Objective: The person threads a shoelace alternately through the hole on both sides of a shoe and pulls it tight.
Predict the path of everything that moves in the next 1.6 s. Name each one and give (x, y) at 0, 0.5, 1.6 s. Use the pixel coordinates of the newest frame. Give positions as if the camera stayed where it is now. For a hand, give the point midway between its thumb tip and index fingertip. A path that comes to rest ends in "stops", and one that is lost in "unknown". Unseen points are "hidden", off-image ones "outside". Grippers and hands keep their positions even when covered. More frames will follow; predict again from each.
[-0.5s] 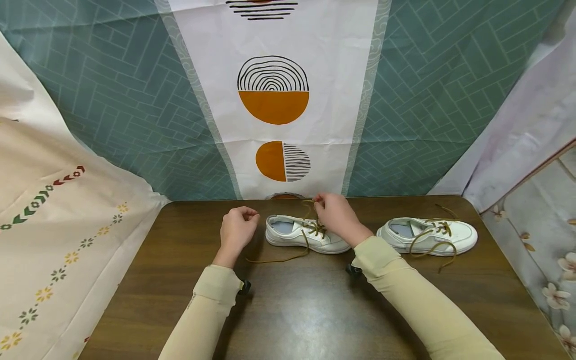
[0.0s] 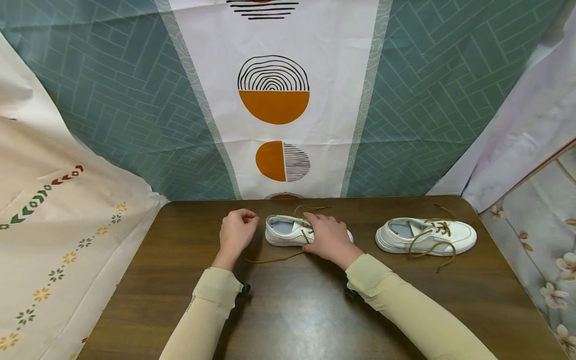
right hand: (299, 230) (310, 226) unknown

